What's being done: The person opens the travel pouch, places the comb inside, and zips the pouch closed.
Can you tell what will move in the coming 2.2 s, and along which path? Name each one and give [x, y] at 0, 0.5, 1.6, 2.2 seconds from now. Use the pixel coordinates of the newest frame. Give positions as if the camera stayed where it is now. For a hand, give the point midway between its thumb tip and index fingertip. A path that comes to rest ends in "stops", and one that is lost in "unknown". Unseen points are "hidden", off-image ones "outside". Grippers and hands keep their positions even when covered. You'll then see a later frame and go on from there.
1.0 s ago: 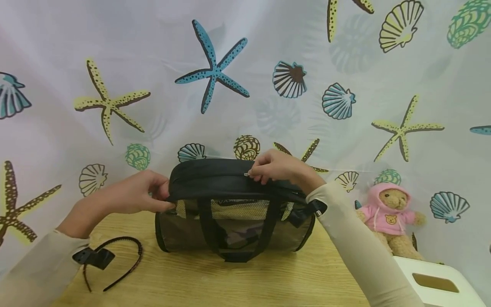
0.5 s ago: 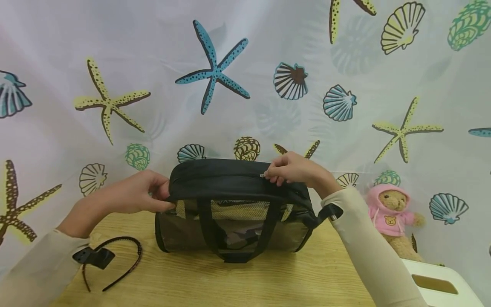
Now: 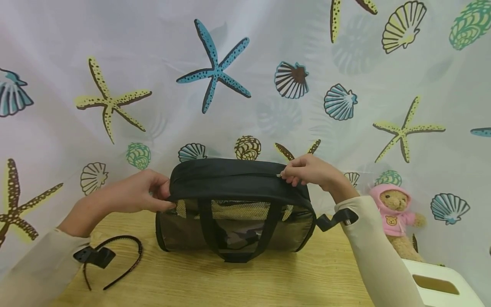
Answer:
right hand: [267, 173] [283, 179] [299, 198] [296, 204]

